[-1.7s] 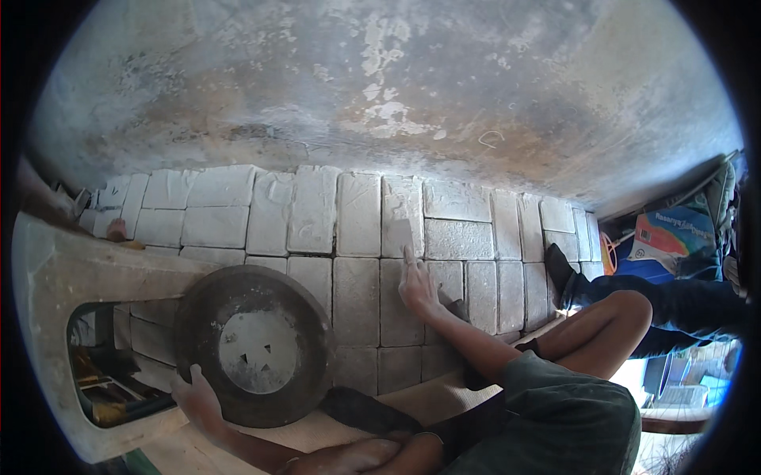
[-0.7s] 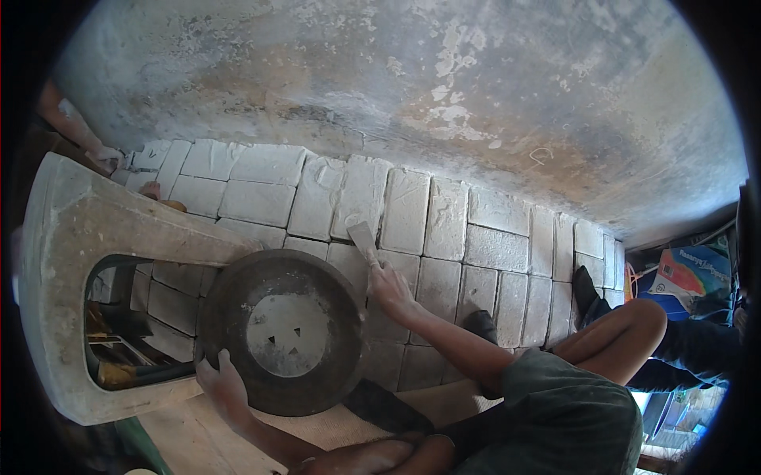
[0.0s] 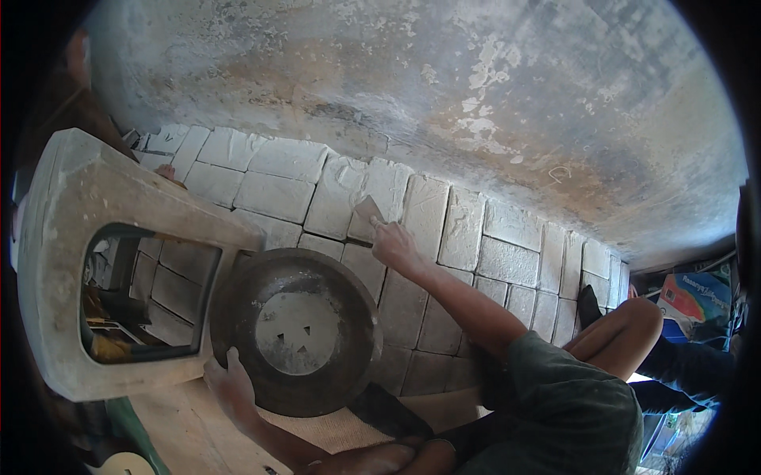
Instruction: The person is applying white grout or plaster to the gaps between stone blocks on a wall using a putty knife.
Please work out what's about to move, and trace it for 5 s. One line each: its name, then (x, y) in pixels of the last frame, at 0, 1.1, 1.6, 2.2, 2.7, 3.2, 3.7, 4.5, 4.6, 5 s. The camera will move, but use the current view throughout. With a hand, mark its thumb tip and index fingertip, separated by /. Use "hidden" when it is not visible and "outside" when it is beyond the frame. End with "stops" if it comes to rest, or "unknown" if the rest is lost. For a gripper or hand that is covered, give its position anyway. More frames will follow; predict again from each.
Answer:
metal putty knife: (372, 216) (366, 209) (348, 191) (335, 198) (333, 267) (347, 200) (323, 176) (295, 159) (293, 159) (292, 167)
round dark plaster basin: (295, 332) (298, 334) (294, 331) (289, 333) (289, 320) (292, 330) (287, 331) (281, 333) (281, 335) (280, 339)
left hand: (231, 349)/(216, 351) (234, 350)/(220, 357) (232, 352)/(218, 356) (230, 343)/(217, 349) (220, 319)/(212, 325) (227, 339)/(215, 350) (227, 346)/(218, 359) (229, 353)/(226, 365) (229, 352)/(226, 364) (227, 348)/(220, 359)
right hand: (385, 236)/(378, 216) (378, 231)/(369, 212) (353, 213)/(350, 191) (361, 230)/(342, 200) (379, 286)/(346, 269) (359, 218)/(351, 203) (332, 193)/(327, 176) (298, 174)/(295, 160) (299, 175)/(296, 158) (317, 189)/(299, 164)

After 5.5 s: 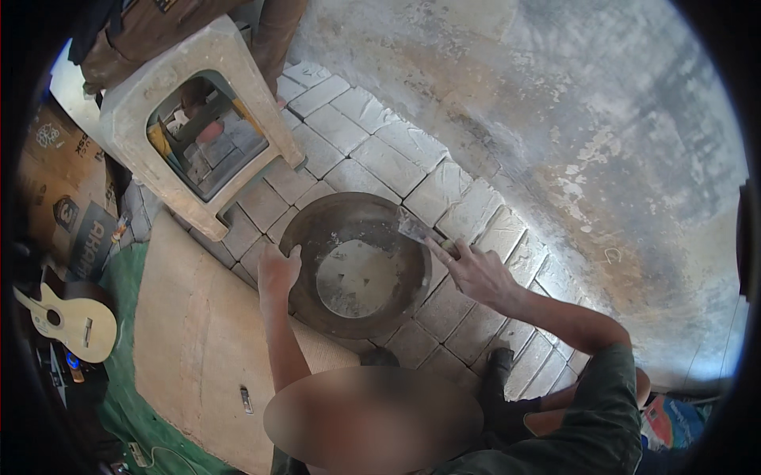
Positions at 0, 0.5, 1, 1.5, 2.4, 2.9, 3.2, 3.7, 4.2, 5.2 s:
metal putty knife: (427, 236) (490, 152) (421, 178) (438, 171) (347, 150) (355, 129) (353, 121) (363, 118) (296, 139) (361, 165)
round dark plaster basin: (354, 266) (301, 257) (265, 259) (244, 266) stops
left hand: (295, 248)/(276, 253) (249, 264)/(231, 255) (214, 279)/(200, 292) (197, 254)/(190, 253) (342, 168)/(333, 158) (333, 165)/(327, 159) (334, 164)/(329, 159) (341, 163)/(334, 158) (273, 165)/(270, 156) (263, 191)/(263, 191)
right hand: (457, 264)/(432, 238) (512, 170)/(492, 156) (424, 199)/(429, 181) (439, 195)/(441, 177) (348, 156)/(349, 161) (346, 131)/(352, 138) (345, 120)/(352, 127) (352, 121)/(357, 126) (310, 149)/(319, 143) (369, 174)/(372, 170)

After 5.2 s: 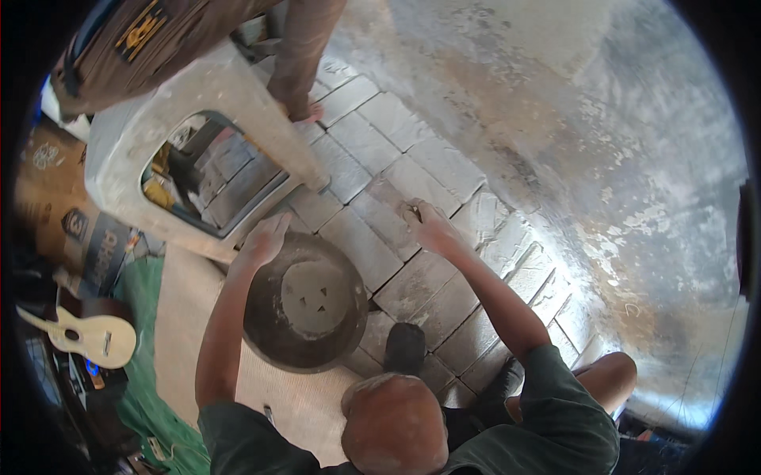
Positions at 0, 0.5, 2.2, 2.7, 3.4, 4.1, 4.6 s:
metal putty knife: (396, 202) (414, 168) (383, 125) (369, 172) (351, 231) (377, 154) (372, 119)
left hand: (286, 223)/(286, 217) (277, 235)/(282, 223) (278, 243)/(280, 232) (282, 235)/(289, 219) (285, 226)/(290, 218) (276, 241)/(284, 225) (276, 248)/(282, 231)
right hand: (406, 215)/(408, 207) (412, 191)/(417, 177) (373, 129)/(380, 130) (376, 198)/(375, 188) (381, 249)/(376, 233) (375, 154)/(378, 157) (365, 122)/(373, 127)

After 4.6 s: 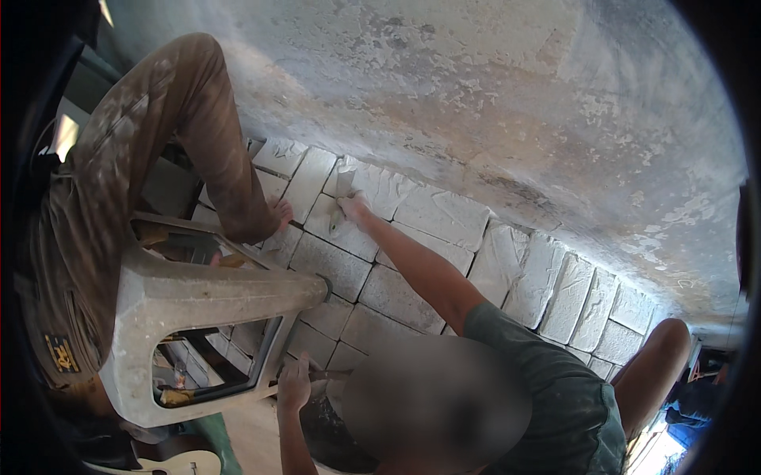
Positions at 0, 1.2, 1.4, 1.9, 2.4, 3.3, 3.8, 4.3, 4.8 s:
metal putty knife: (342, 191) (355, 233) (371, 299) (371, 363) (429, 269) (403, 206) (400, 202) (366, 320) (335, 394)
left hand: (306, 370)/(304, 354) (307, 357)/(308, 339) (310, 349)/(307, 333) (305, 344)/(310, 342) (303, 357)/(302, 338) (301, 364)/(300, 345) (302, 364)/(301, 345) (307, 351)/(305, 337) (304, 347)/(305, 336)
right hand: (337, 199)/(348, 197) (365, 245)/(368, 228) (384, 316)/(378, 299) (404, 375)/(394, 362) (444, 277)/(446, 265) (395, 226)/(401, 204) (395, 233)/(400, 204) (406, 345)/(382, 313) (395, 405)/(348, 394)

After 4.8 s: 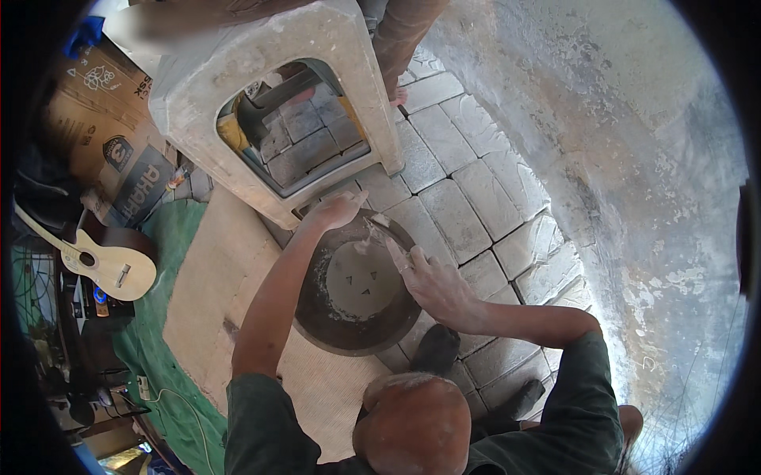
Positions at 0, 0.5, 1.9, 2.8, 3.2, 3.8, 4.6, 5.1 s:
metal putty knife: (383, 235) (462, 229) (447, 271) (353, 278) (397, 256) (388, 266) (545, 242) (531, 309)
round dark plaster basin: (357, 283) (357, 283) (232, 326) (244, 326) (248, 327) (251, 328) (352, 281) (416, 254)
left hand: (353, 197)/(356, 192) (352, 194)/(344, 192) (212, 370)/(210, 364) (226, 368)/(227, 363) (229, 367)/(228, 361) (232, 367)/(232, 361) (306, 307)/(297, 299) (365, 257)/(350, 247)
right hand: (424, 281)/(401, 238) (471, 255)/(482, 234) (459, 294)/(464, 278) (368, 280)/(369, 276) (404, 260)/(407, 260) (404, 270)/(400, 266) (530, 270)/(537, 251) (509, 339)/(532, 322)

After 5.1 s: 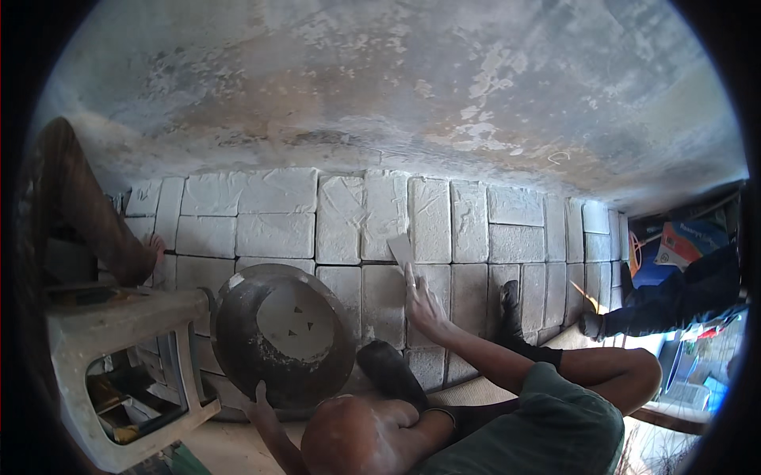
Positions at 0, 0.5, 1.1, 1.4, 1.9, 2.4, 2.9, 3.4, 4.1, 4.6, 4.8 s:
metal putty knife: (403, 256) (397, 195) (320, 242) (364, 223) (391, 193) (391, 190) (339, 234) (377, 188) (362, 195) (362, 216) (355, 210)
round dark plaster basin: (283, 336) (284, 332) (281, 291) (288, 292) (284, 303) (287, 300) (290, 288) stops
left hand: (261, 382)/(251, 381) (261, 379)/(249, 381) (245, 336)/(236, 335) (240, 331)/(227, 331) (241, 350)/(229, 345) (248, 349)/(236, 348) (239, 322)/(222, 323) (238, 325)/(220, 324) (238, 318)/(220, 319) (239, 319)/(221, 320) (240, 325)/(223, 327)
right hand: (417, 295)/(417, 264) (395, 220)/(402, 195) (372, 279)/(346, 239) (396, 257)/(381, 228) (392, 221)/(397, 194) (386, 222)/(397, 192) (375, 266)/(360, 235) (372, 213)/(378, 193) (382, 236)/(372, 203) (366, 245)/(367, 222) (348, 238)/(358, 216)

